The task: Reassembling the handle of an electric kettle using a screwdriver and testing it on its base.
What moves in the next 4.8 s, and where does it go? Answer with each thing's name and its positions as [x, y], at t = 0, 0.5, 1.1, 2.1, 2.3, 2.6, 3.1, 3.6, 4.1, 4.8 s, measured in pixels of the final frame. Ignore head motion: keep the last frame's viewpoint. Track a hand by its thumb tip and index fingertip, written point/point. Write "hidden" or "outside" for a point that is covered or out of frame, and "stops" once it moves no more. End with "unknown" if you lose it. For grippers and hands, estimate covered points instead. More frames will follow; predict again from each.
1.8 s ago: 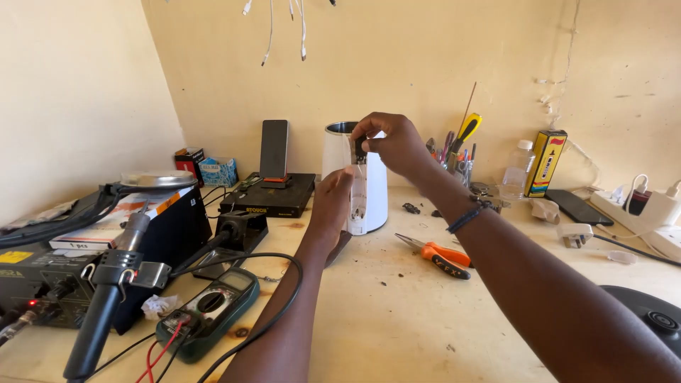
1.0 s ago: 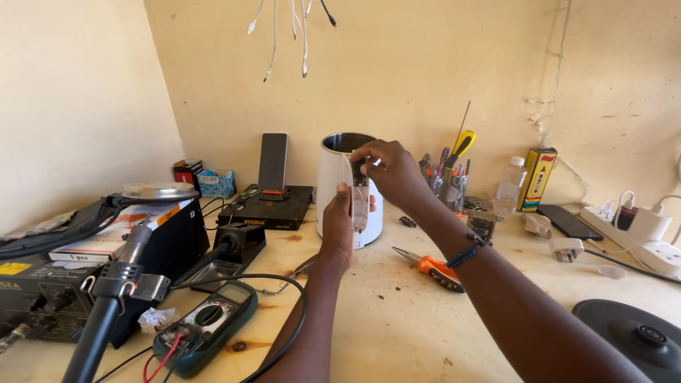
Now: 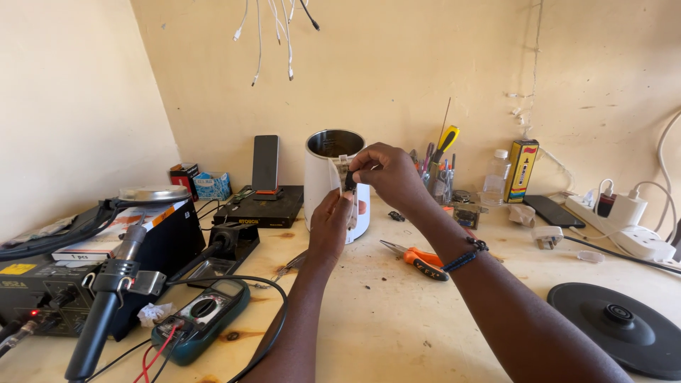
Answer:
small black kettle switch: [350, 181] [351, 179] [357, 179] [358, 181] [359, 181] [358, 185] [370, 185] [361, 179] [360, 185] [360, 185]
left hand: [353, 194]/[358, 190] [337, 199]/[341, 181] [348, 187]/[349, 188] [353, 195]/[349, 186] [352, 194]/[350, 187] [353, 197]/[351, 193] [339, 187]/[343, 190] [357, 187]/[356, 192] [363, 199]/[357, 202] [359, 206]/[360, 202]
right hand: [356, 178]/[352, 170] [357, 173]/[353, 167] [361, 174]/[357, 167] [363, 172]/[362, 165] [362, 175]/[360, 169] [360, 178]/[357, 172] [373, 181]/[371, 174] [364, 177]/[362, 169] [364, 181]/[359, 176] [364, 180]/[360, 175]

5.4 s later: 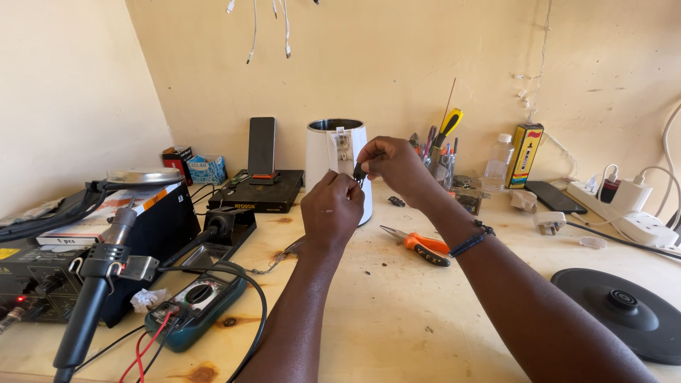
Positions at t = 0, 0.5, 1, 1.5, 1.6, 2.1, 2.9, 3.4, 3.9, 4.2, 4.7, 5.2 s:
small black kettle switch: [359, 172] [365, 168] [348, 185] [349, 188] [351, 188] [353, 184] [352, 187] [354, 186] [341, 181] [338, 179] [334, 176] [332, 175]
metal tweezers: hidden hidden hidden [467, 241] [467, 241] [467, 241] [467, 241] [467, 241] [463, 236] [363, 177] [348, 195] [348, 195]
left hand: [353, 186]/[350, 182] [347, 178]/[350, 178] [345, 174]/[344, 176] [347, 176]/[343, 177] [352, 176]/[345, 176] [357, 185]/[353, 176] [350, 181]/[349, 175] [355, 181]/[351, 174] [336, 172]/[334, 174] [334, 171]/[332, 173] [328, 172]/[326, 170] [328, 173]/[326, 169]
right hand: [364, 166]/[359, 161] [371, 164]/[364, 158] [361, 172]/[360, 162] [356, 193]/[351, 191] [356, 194]/[353, 192] [362, 196]/[363, 202] [373, 202]/[372, 198] [371, 190]/[367, 193] [451, 238]/[449, 231] [366, 189]/[368, 181] [352, 200]/[355, 202] [352, 200]/[359, 206]

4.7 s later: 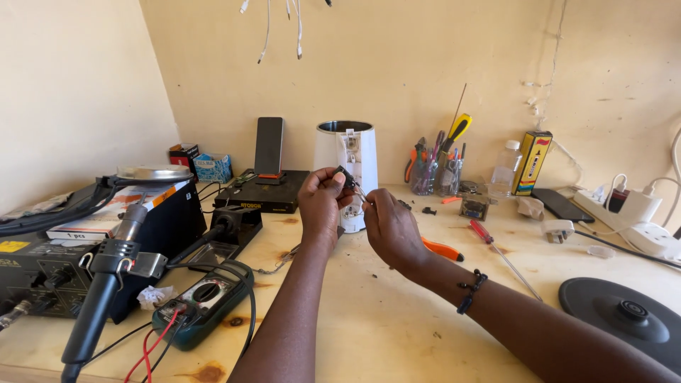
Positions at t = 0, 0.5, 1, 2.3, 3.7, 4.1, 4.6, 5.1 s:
small black kettle switch: [347, 178] [345, 177] [350, 178] [351, 185] [353, 186] [354, 186] [352, 185] [355, 190]
left hand: [341, 174]/[339, 172] [341, 175]/[339, 171] [348, 177]/[345, 171] [353, 182]/[348, 180] [356, 183]/[349, 182] [357, 183]/[350, 182] [354, 184]/[348, 181] [359, 193]/[356, 189]
right hand: [365, 202]/[368, 204] [365, 202]/[372, 209] [367, 199]/[374, 205] [369, 204]/[368, 208] [376, 192]/[372, 195] [374, 197]/[374, 201] [372, 196]/[369, 202] [373, 202]/[369, 205]

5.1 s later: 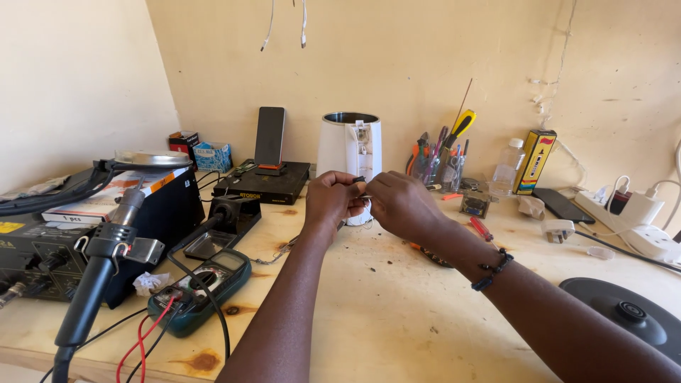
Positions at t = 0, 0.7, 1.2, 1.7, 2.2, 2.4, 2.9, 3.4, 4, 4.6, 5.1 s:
left hand: [363, 185]/[359, 181] [363, 186]/[358, 183] [358, 181]/[355, 182] [359, 179]/[354, 179] [359, 180]/[355, 181] [356, 180]/[354, 178] [352, 177]/[352, 177] [354, 176]/[354, 177] [354, 178]/[355, 178] [362, 179]/[358, 178] [369, 181]/[360, 180]

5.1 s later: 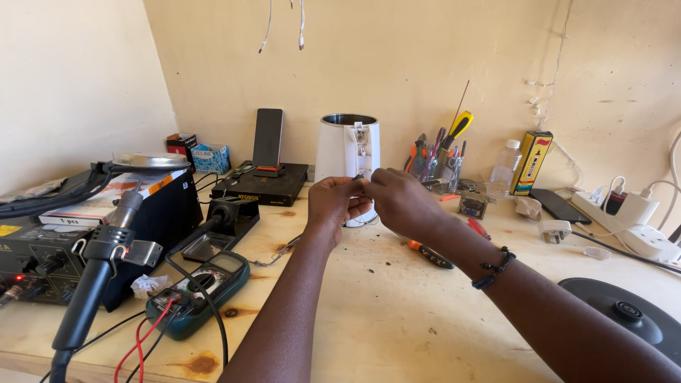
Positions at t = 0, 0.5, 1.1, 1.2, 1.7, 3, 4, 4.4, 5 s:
white electric kettle: [348, 169] [348, 169] [348, 169] [348, 169] [348, 169] [352, 171] [366, 169] stops
small black kettle switch: [359, 185] [362, 189] [354, 164] [358, 163] [369, 146] [360, 144] [370, 170] [373, 171] [366, 168]
left hand: [366, 183]/[358, 183] [370, 187]/[361, 186] [356, 165]/[349, 156] [357, 164]/[353, 152] [367, 143]/[364, 130] [357, 140]/[366, 151] [386, 184]/[389, 180] [387, 186]/[392, 184] [373, 177]/[385, 185]
right hand: [377, 193]/[368, 198] [380, 194]/[368, 198] [388, 217]/[386, 216] [390, 233]/[384, 233] [376, 169]/[374, 161] [368, 147]/[363, 129] [379, 164]/[374, 162] [387, 162]/[379, 159] [390, 154]/[383, 150]

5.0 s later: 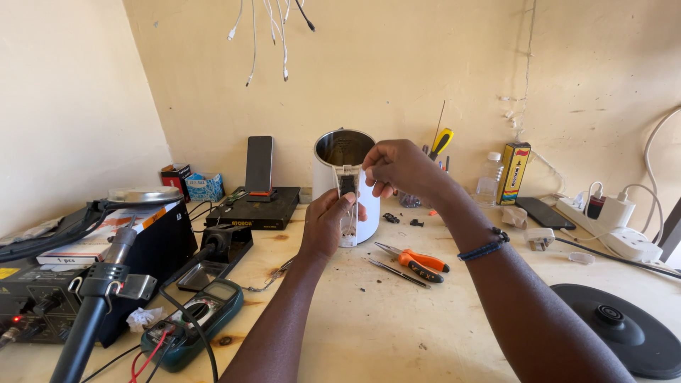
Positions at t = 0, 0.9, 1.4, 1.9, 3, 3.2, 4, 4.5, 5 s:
left hand: [354, 195]/[367, 201] [361, 198]/[370, 203] [349, 194]/[360, 203] [359, 197]/[367, 199] [354, 195]/[365, 199] [339, 197]/[351, 212] [368, 204]/[363, 199] [368, 210]/[364, 207] [367, 207]/[365, 208]
right hand: [369, 172]/[363, 169] [362, 180]/[358, 181] [363, 182]/[355, 183] [364, 178]/[356, 177] [358, 184]/[355, 169] [358, 186]/[354, 171] [409, 161]/[403, 153] [406, 213]/[403, 213] [398, 187]/[395, 192]

